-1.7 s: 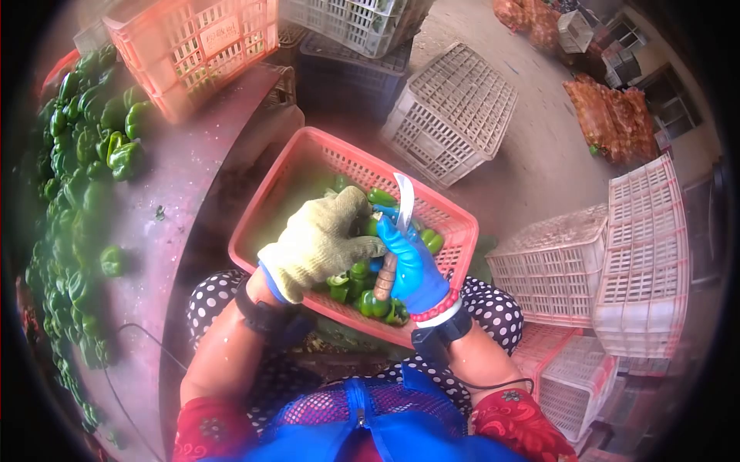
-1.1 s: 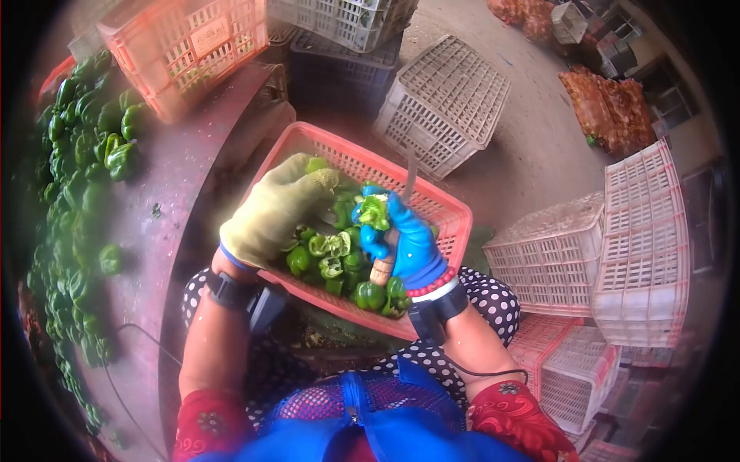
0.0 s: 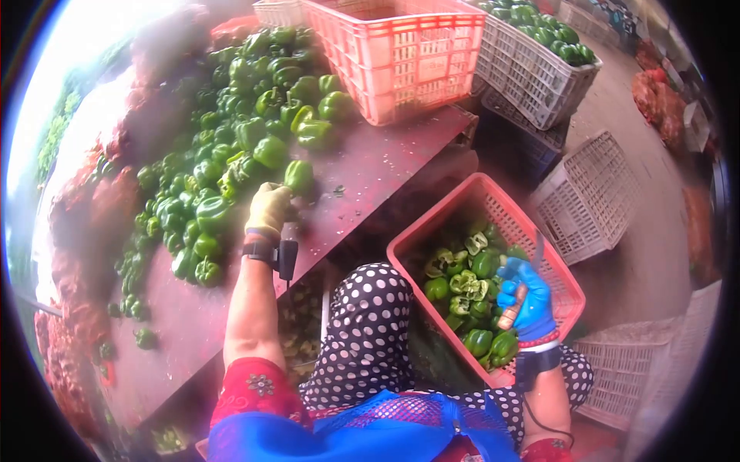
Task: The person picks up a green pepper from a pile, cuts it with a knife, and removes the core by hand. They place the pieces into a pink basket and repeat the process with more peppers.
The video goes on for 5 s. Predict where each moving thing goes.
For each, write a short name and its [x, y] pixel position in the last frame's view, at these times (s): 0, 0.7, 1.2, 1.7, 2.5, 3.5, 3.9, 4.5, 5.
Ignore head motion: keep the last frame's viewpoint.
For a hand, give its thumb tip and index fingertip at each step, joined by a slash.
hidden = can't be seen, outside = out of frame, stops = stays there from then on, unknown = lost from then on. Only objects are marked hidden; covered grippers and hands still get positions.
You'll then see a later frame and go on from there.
curved knife with wooden handle: [523, 289] [515, 281] [540, 279] [535, 272] [519, 285] [542, 280] [556, 279] [551, 283] [509, 306]
green pepper: [299, 177] [372, 146] [564, 269] [548, 266] [539, 253] [554, 271] [568, 268] [565, 262] [568, 258]
left hand: [291, 189]/[286, 188] [373, 150]/[359, 139] [523, 259]/[521, 265] [519, 287]/[519, 268] [528, 276]/[522, 258] [523, 287]/[523, 267] [519, 278]/[525, 258] [528, 277]/[515, 245] [537, 273]/[526, 260]
right hand: [525, 264]/[511, 260] [507, 270]/[499, 266] [523, 282]/[531, 241] [521, 273]/[520, 235] [509, 286]/[536, 247] [499, 297]/[518, 262] [532, 276]/[536, 260] [541, 264]/[537, 264] [536, 253]/[522, 246]

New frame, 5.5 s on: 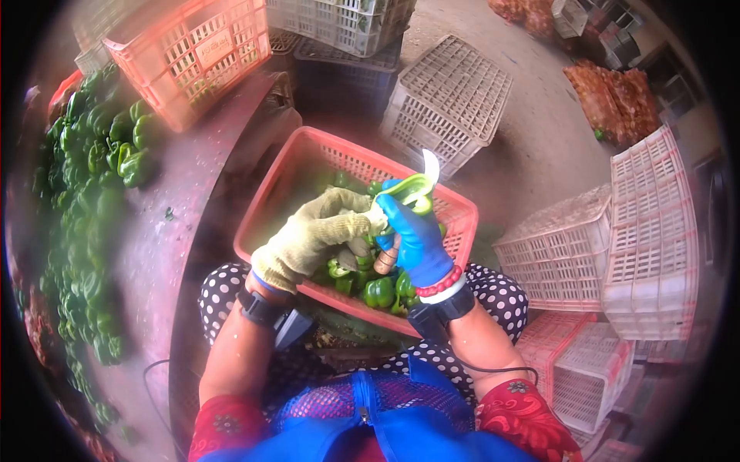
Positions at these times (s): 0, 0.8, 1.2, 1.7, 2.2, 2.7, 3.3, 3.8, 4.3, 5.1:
curved knife with wooden handle: [407, 214] [400, 250] [397, 263] [369, 246] [351, 252] [370, 225] [377, 253] [377, 236] [382, 231] [373, 237]
green pepper: [402, 196] [372, 230] hidden hidden hidden hidden hidden hidden hidden hidden
green pepper: hidden hidden [73, 259] [85, 238] [119, 228] [334, 218] [343, 269] [346, 228] [350, 231] [335, 232]
left hand: [370, 216]/[372, 216] [348, 203]/[357, 204] [177, 356]/[171, 352] [100, 254]/[90, 237] [133, 219]/[134, 220] [286, 201]/[297, 200] [235, 295]/[213, 267] [343, 210]/[346, 214] [342, 224]/[335, 184] [347, 238]/[339, 234]
right hand: [384, 197]/[383, 189] [346, 219]/[360, 202] [360, 242]/[360, 237] [361, 217]/[346, 223] [339, 233]/[327, 233] [337, 244]/[334, 190] [350, 266]/[341, 211] [350, 241]/[348, 206] [354, 237]/[350, 207] [347, 238]/[336, 215]

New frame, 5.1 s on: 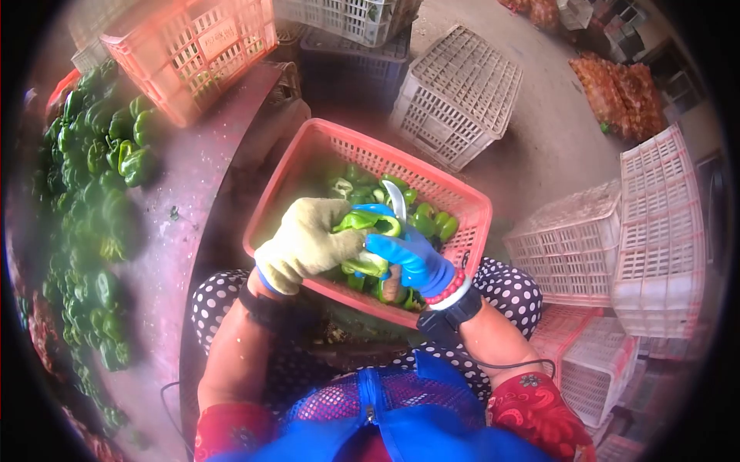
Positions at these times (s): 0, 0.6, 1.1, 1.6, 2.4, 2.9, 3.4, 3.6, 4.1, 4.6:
curved knife with wooden handle: [397, 237] [395, 264] [432, 266] [390, 245] [370, 247] [409, 209] [408, 206] [393, 205] [382, 229] [396, 219]
green pepper: [365, 237] [393, 218] hidden hidden hidden hidden hidden hidden hidden hidden
yellowish green pepper: [111, 248] [111, 248] [111, 248] [109, 251] [215, 207] [387, 190] [323, 158] [354, 173] [343, 204] [376, 202]
left hand: [371, 240]/[361, 233] [350, 199]/[349, 176] [193, 241]/[187, 243] [101, 244]/[97, 239] [202, 227]/[204, 205] [376, 184]/[380, 175] [321, 160]/[336, 158] [360, 182]/[364, 173] [349, 193]/[350, 186] [385, 215]/[374, 193]
right hand: [370, 238]/[355, 213] [398, 206]/[374, 201] [393, 214]/[390, 205] [377, 215]/[359, 222] [344, 253]/[332, 216] [383, 196]/[384, 185] [375, 207]/[383, 186] [356, 205]/[360, 184] [349, 226]/[356, 209] [386, 182]/[372, 201]

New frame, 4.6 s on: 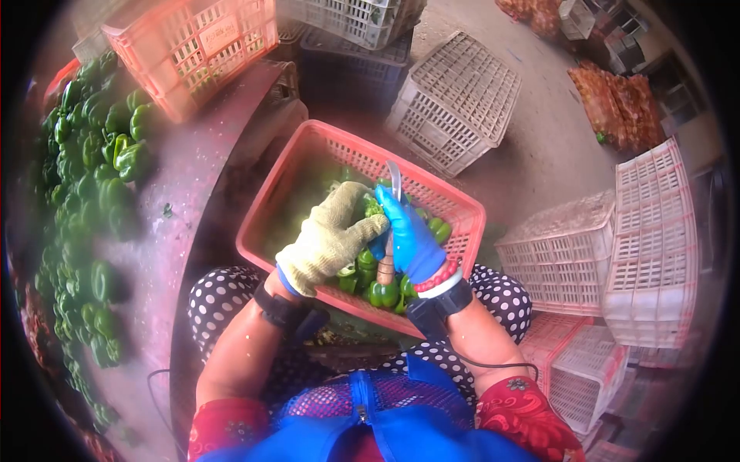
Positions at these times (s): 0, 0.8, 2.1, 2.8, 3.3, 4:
curved knife with wooden handle: [391, 225] [420, 213] [377, 207] [388, 223] [380, 242] [356, 275]
yellowish green pepper: [371, 208] [348, 202] [360, 201] hidden hidden hidden
left hand: [380, 222]/[370, 199] [365, 208]/[363, 204] [352, 190]/[360, 193] [357, 203]/[364, 222] [365, 247]/[356, 241] [359, 307]/[312, 304]
right hand: [383, 189]/[367, 207] [392, 196]/[399, 204] [352, 222]/[361, 199] [363, 226]/[361, 227] [363, 237]/[357, 244] [349, 267]/[335, 278]

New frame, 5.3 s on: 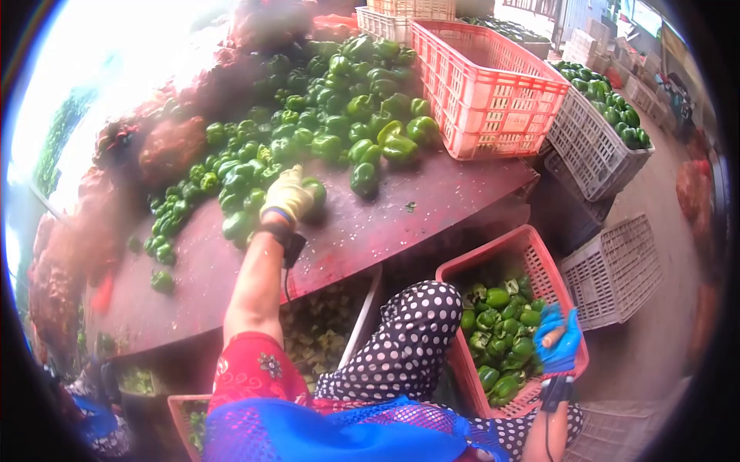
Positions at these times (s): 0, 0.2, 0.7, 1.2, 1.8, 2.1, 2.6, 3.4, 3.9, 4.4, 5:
curved knife with wooden handle: [555, 335] [518, 338] [528, 315] [572, 324] [563, 336] [558, 342] [576, 321] [579, 327] [574, 331] [569, 335] [546, 327]
large green pepper: [309, 198] [323, 201] [415, 231] [548, 292] [531, 252] [525, 259] [547, 307] [544, 312] [487, 349] stops
green pepper with stem: hidden hidden hidden hidden hidden hidden hidden hidden hidden [274, 221] [396, 208]
left hand: [312, 186]/[297, 166] [338, 199]/[321, 184] [440, 232]/[419, 201] [570, 295]/[570, 287] [559, 287]/[559, 269] [550, 275]/[549, 265] [566, 302]/[552, 316] [554, 332]/[534, 325] [545, 243]/[549, 278] [265, 235]/[250, 241] [368, 194]/[341, 170]
right hand: [572, 306]/[558, 302] [522, 321]/[511, 321] [518, 316]/[511, 300] [561, 313]/[570, 299] [522, 348]/[552, 326] [563, 329]/[556, 311] [562, 308]/[565, 303] [569, 312]/[570, 311] [534, 324]/[543, 326] [578, 314]/[564, 305] [546, 309]/[542, 312]

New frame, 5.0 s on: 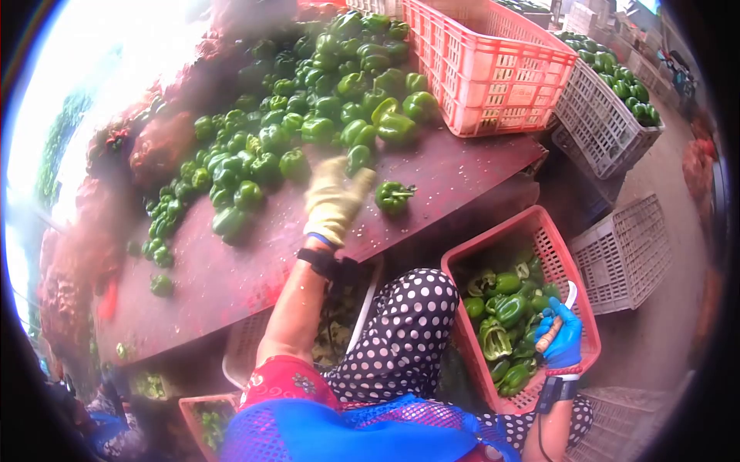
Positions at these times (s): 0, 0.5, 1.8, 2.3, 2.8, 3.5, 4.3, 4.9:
curved knife with wooden handle: [558, 319] [547, 321] [579, 315] [581, 319] [572, 310] stops
green pepper: [266, 169] [286, 150] [585, 315] [585, 309] [563, 302] [574, 279] [586, 287] [579, 300]
left hand: [363, 180]/[332, 156] [315, 151]/[293, 134] [574, 300]/[574, 304] [577, 311]/[577, 306] [554, 269]/[556, 276] [571, 280]/[570, 278] [577, 284]/[572, 285] [571, 281]/[567, 289]
right hand: [559, 300]/[555, 303] [548, 305]/[541, 305] [558, 315]/[583, 276] [572, 317]/[568, 292] [560, 297]/[567, 284] [557, 295]/[566, 291] [572, 292]/[568, 286] [564, 306]/[564, 286]

